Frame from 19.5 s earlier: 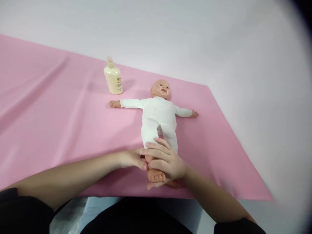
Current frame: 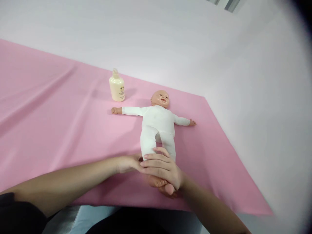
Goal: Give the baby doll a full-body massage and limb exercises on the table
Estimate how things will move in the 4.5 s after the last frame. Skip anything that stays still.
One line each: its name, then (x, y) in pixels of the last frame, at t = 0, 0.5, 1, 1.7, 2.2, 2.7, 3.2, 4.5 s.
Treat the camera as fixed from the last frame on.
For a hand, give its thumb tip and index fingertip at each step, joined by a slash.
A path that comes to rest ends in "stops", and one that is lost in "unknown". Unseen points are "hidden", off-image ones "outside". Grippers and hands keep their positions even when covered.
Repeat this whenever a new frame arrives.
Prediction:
right hand: (158, 198)/(141, 172) (147, 204)/(140, 172) (145, 199)/(140, 176) (145, 198)/(141, 179) (146, 199)/(142, 181) (143, 197)/(144, 181) (143, 196)/(141, 177) (166, 142)/(169, 127)

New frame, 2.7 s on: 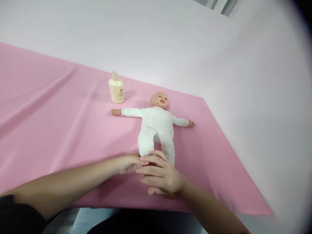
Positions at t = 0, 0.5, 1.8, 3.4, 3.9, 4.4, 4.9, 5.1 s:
left hand: (150, 166)/(161, 161) (150, 163)/(159, 158) (147, 139)/(147, 136) (149, 175)/(160, 154) (151, 165)/(152, 168) (150, 171)/(151, 174) (150, 177)/(151, 179) (152, 181)/(153, 182)
right hand: (142, 198)/(143, 182) (142, 198)/(141, 178) (165, 143)/(168, 128) unknown

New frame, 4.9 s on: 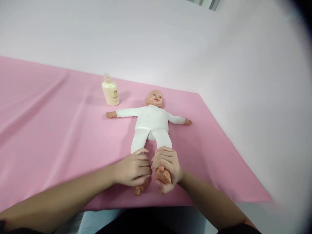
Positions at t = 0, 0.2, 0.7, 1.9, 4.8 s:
left hand: (149, 175)/(150, 177) (150, 179)/(152, 180) (151, 179)/(154, 179) (149, 176)/(151, 178) (146, 163)/(152, 159)
right hand: (155, 182)/(154, 173) (155, 182)/(154, 173) (159, 181)/(146, 166) (160, 179)/(156, 174) unknown

